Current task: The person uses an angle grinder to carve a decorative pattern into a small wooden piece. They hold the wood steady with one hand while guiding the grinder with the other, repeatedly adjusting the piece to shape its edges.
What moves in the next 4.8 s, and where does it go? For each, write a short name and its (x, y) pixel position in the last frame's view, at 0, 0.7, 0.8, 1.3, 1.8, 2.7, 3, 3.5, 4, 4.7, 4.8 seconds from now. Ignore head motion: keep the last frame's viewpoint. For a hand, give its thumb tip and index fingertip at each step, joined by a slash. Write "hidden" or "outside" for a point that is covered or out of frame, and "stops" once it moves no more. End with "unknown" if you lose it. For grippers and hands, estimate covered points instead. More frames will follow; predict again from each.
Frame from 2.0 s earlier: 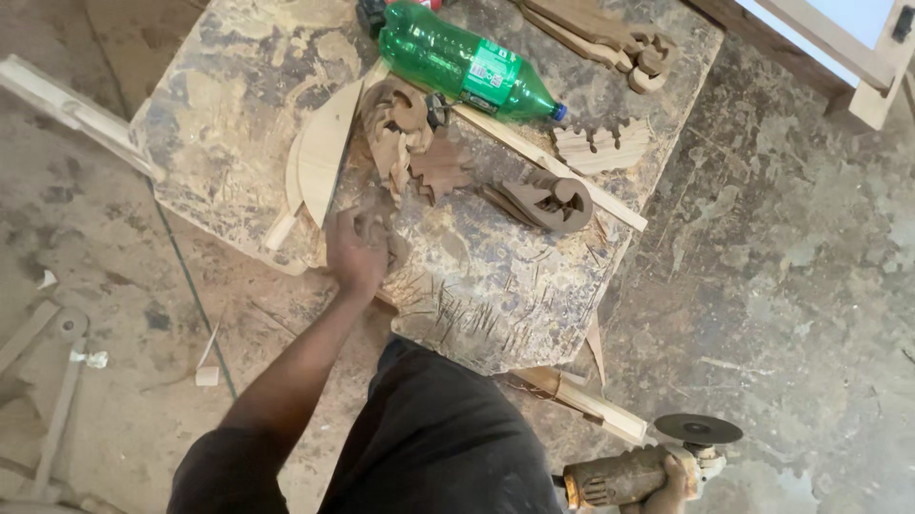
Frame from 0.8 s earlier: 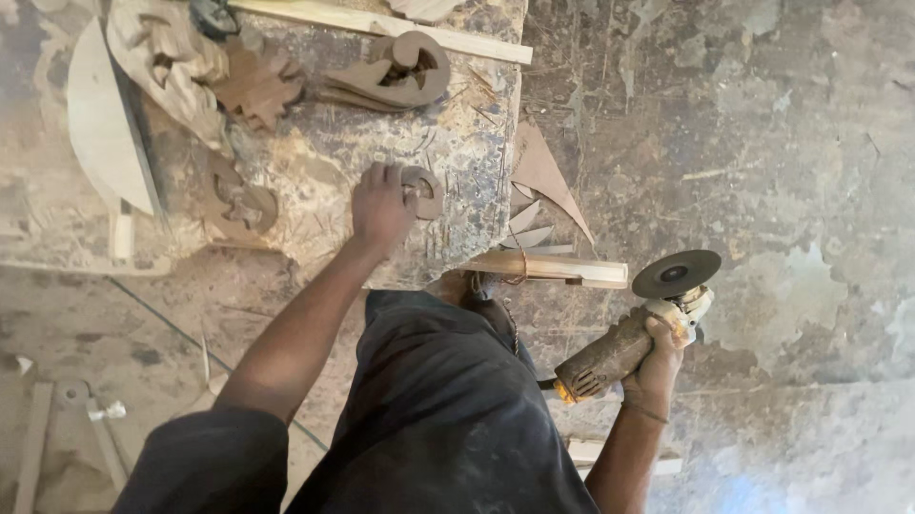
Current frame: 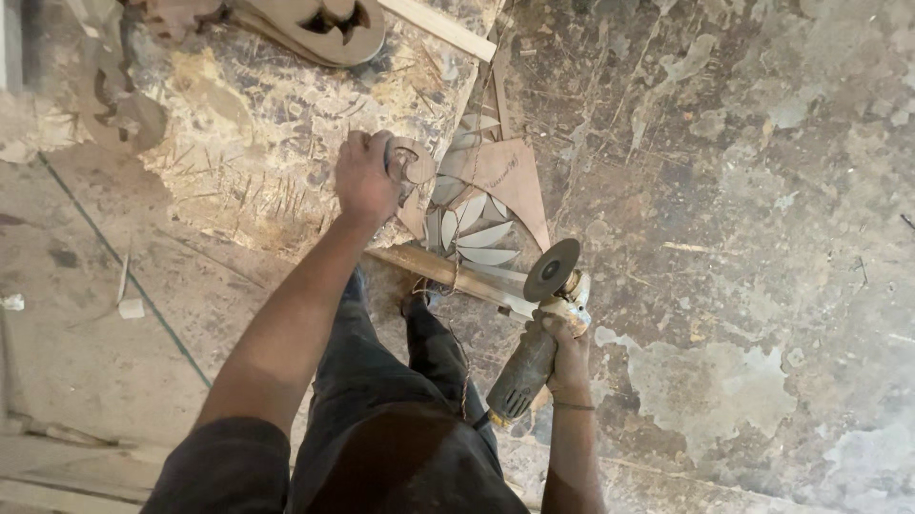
angle grinder: (539, 343) (557, 352) (559, 350) (556, 327) (543, 289) (534, 229) (523, 261) (477, 308) (474, 292) (456, 312) (467, 304)
small carved wooden scroll piece: (409, 174) (424, 161) (424, 175) (435, 167) (460, 173) (455, 159) (450, 164) (441, 181) stops
left hand: (393, 160)/(384, 133) (440, 191)/(442, 179) (431, 230)/(440, 213) (423, 158)/(414, 151) (449, 164)/(453, 155) (448, 147)/(443, 144) (446, 153)/(440, 148) (433, 167)/(427, 163) stops
right hand: (549, 322)/(548, 307) (570, 332)/(566, 317) (573, 330)/(568, 315) (563, 313)/(560, 293) (535, 293)/(541, 256) (525, 239)/(518, 196) (510, 265)/(514, 222) (465, 306)/(483, 272) (463, 290)/(484, 252) (446, 313)/(466, 283) (457, 305)/(476, 275)

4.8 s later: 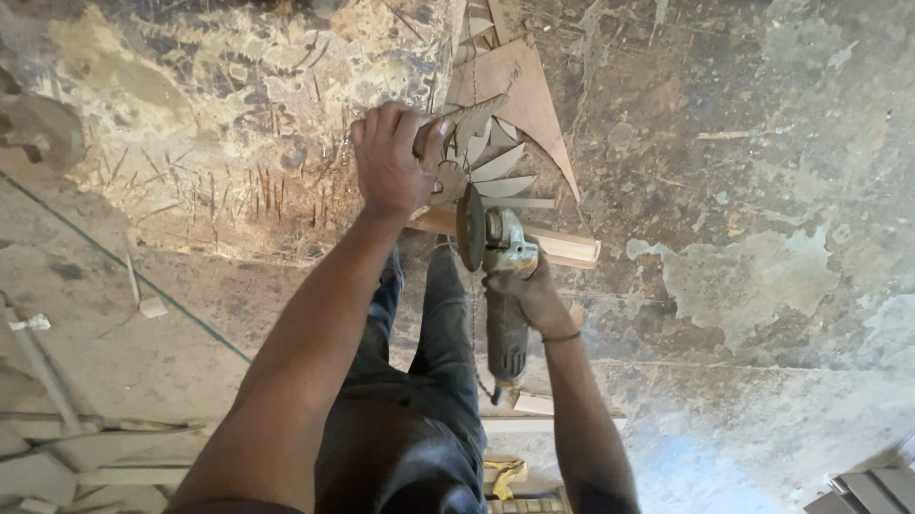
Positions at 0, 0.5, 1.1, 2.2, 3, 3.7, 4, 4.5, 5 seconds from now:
angle grinder: (505, 278) (518, 259) (471, 305) (465, 292) (497, 274) (467, 304) (477, 332) (519, 289) (500, 284)
small carved wooden scroll piece: (449, 143) (448, 138) (452, 153) (442, 150) (445, 150) (447, 157) (439, 169) (446, 162) (440, 152)
left hand: (441, 128)/(428, 119) (442, 127)/(426, 119) (439, 133)/(425, 130) (433, 134)/(419, 132) (433, 137)/(418, 133) (439, 136)/(425, 135) (420, 159)/(404, 156) (437, 134)/(420, 135) (430, 134)/(412, 133)
right hand: (493, 283)/(509, 239) (507, 264)/(518, 210) (466, 298)/(483, 260) (459, 283)/(473, 254) (488, 271)/(494, 240) (461, 297)/(482, 262) (472, 324)/(481, 299) (509, 289)/(525, 243) (490, 283)/(506, 241)

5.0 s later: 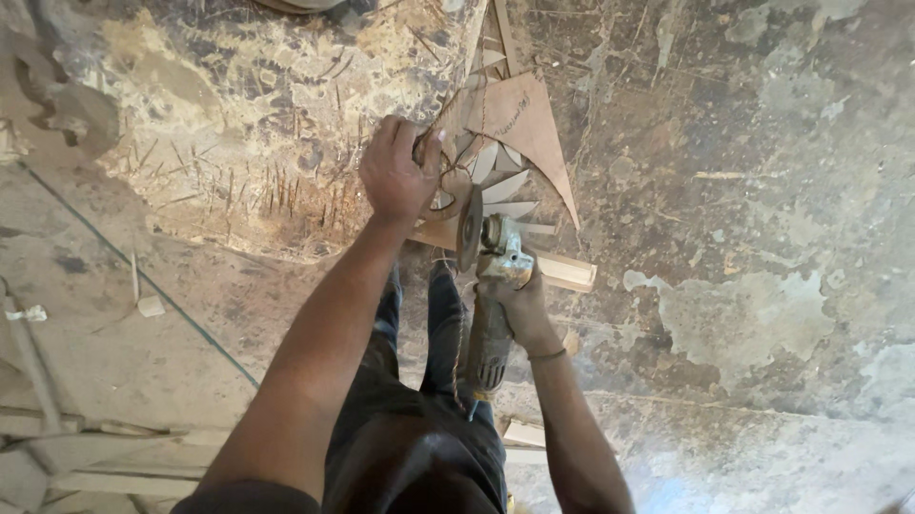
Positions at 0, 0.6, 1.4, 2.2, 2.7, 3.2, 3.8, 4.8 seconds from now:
angle grinder: (495, 288) (538, 241) (488, 310) (509, 277) (492, 327) (534, 258) (501, 292) (520, 268)
small carved wooden scroll piece: (443, 153) (449, 146) (444, 156) (446, 153) (429, 170) (449, 171) (439, 164) (446, 169)
left hand: (435, 135)/(418, 133) (443, 127)/(426, 130) (443, 130)/(422, 136) (439, 133)/(425, 136) (410, 154)/(398, 140) (443, 123)/(432, 88) (424, 126)/(408, 91) (423, 132)/(412, 138)
right hand: (484, 286)/(503, 247) (521, 247)/(530, 198) (477, 309)/(499, 266) (495, 279)/(513, 235) (487, 322)/(494, 299) (522, 263)/(535, 218) (489, 290)/(504, 252) (508, 267)/(526, 224)

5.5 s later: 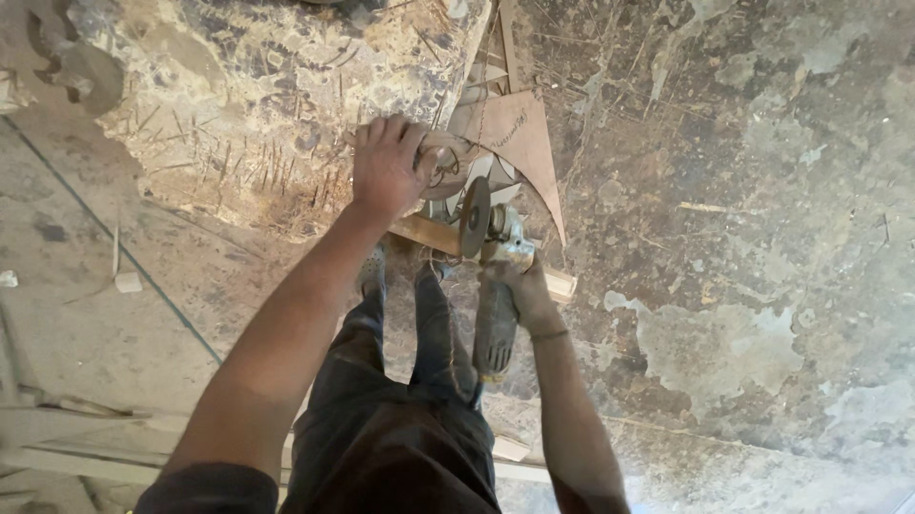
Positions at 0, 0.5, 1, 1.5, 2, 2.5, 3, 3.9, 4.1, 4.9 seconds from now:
angle grinder: (499, 277) (498, 264) (483, 295) (504, 255) (467, 300) (502, 243) (473, 268) (479, 256) (451, 292) (490, 246)
left hand: (440, 149)/(421, 126) (442, 144)/(421, 123) (427, 152)/(410, 128) (440, 159)/(428, 125) (415, 147)/(401, 126) (423, 138)/(429, 117) (416, 130)/(419, 115) (413, 132)/(415, 111) (415, 128)/(412, 112) (424, 115)/(416, 108)
right hand: (489, 272)/(497, 249) (490, 261)/(506, 225) (476, 287)/(487, 261) (492, 253)/(513, 212) (459, 290)/(471, 263) (490, 239)/(507, 202) (463, 263)/(481, 231) (469, 253)/(495, 219) (445, 287)/(465, 250) (479, 241)/(495, 209)

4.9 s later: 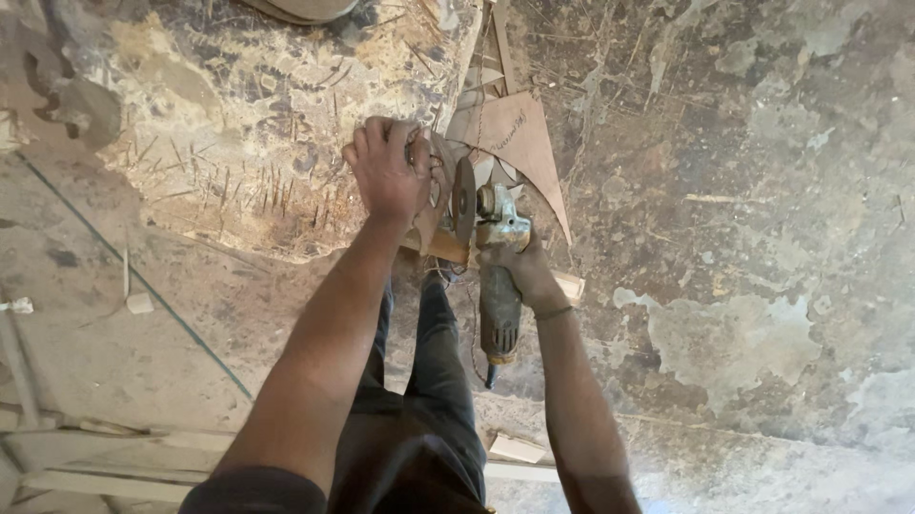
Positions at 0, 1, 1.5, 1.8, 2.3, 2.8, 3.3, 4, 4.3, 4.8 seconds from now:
angle grinder: (497, 257) (452, 329) (459, 301) (445, 315) (449, 342) (430, 343) (465, 365) (451, 324) stops
small carved wooden scroll piece: (435, 178) (426, 181) (422, 186) (421, 184) (419, 187) (416, 188) (375, 191) (397, 181) stops
left hand: (423, 130)/(415, 122) (418, 133)/(400, 131) (414, 134)/(396, 132) (411, 132)/(396, 133) (411, 138)/(394, 134) (408, 135)/(392, 135) (339, 140)/(312, 131) (391, 136)/(360, 126) stops
right hand: (485, 253)/(500, 219) (444, 331)/(464, 286) (448, 299)/(463, 270) (435, 311)/(452, 276) (436, 340)/(457, 299) (425, 340)/(447, 299) (459, 359)/(471, 334) (442, 318)/(459, 282) (438, 314)/(452, 286) (437, 319)/(452, 287)

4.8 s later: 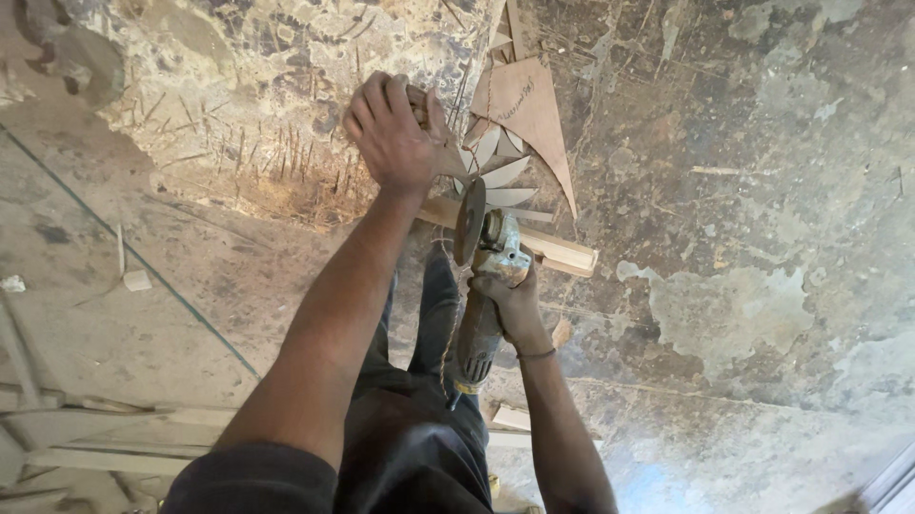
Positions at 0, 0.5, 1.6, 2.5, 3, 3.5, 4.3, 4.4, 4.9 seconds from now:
angle grinder: (489, 283) (488, 288) (503, 271) (483, 265) (471, 255) (484, 252) (500, 259) (494, 258) (548, 287)
small carved wooden scroll piece: (436, 137) (446, 148) (455, 159) (444, 157) (441, 156) (446, 155) (455, 155) (456, 155) (466, 164)
left hand: (433, 88)/(400, 75) (441, 93)/(407, 82) (459, 131)/(444, 122) (450, 123)/(432, 117) (447, 124)/(433, 114) (450, 124)/(431, 119) (458, 119)/(437, 122) (460, 120)/(441, 118) (466, 132)/(449, 120)
right hand: (478, 282)/(492, 250) (480, 279)/(497, 249) (499, 259)/(507, 246) (473, 253)/(496, 225) (464, 241)/(481, 220) (478, 237)/(492, 217) (488, 248)/(510, 216) (480, 248)/(501, 216) (546, 273)/(553, 242)

